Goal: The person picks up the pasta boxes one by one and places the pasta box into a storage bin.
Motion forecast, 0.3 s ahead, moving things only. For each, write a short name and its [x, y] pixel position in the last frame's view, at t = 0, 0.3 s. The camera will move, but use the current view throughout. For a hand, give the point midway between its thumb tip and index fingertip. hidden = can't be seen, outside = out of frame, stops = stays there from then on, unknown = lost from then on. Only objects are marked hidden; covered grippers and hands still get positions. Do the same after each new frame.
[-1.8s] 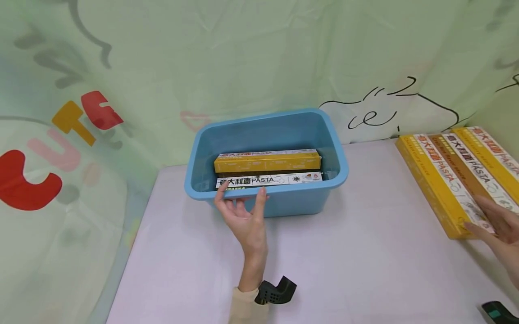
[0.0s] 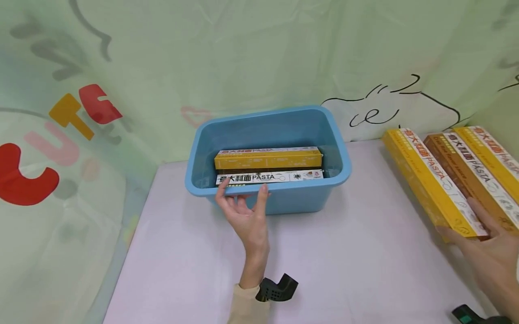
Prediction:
yellow chicken curry pasta box: [431, 182] [411, 163]
right hand: [476, 214] [455, 196]

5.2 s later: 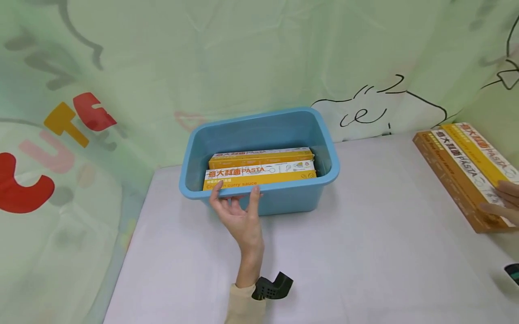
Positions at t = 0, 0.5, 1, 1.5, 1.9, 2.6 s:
brown crab roe pasta box: [459, 178] [459, 178] [461, 179] [451, 174] [444, 174] [351, 139]

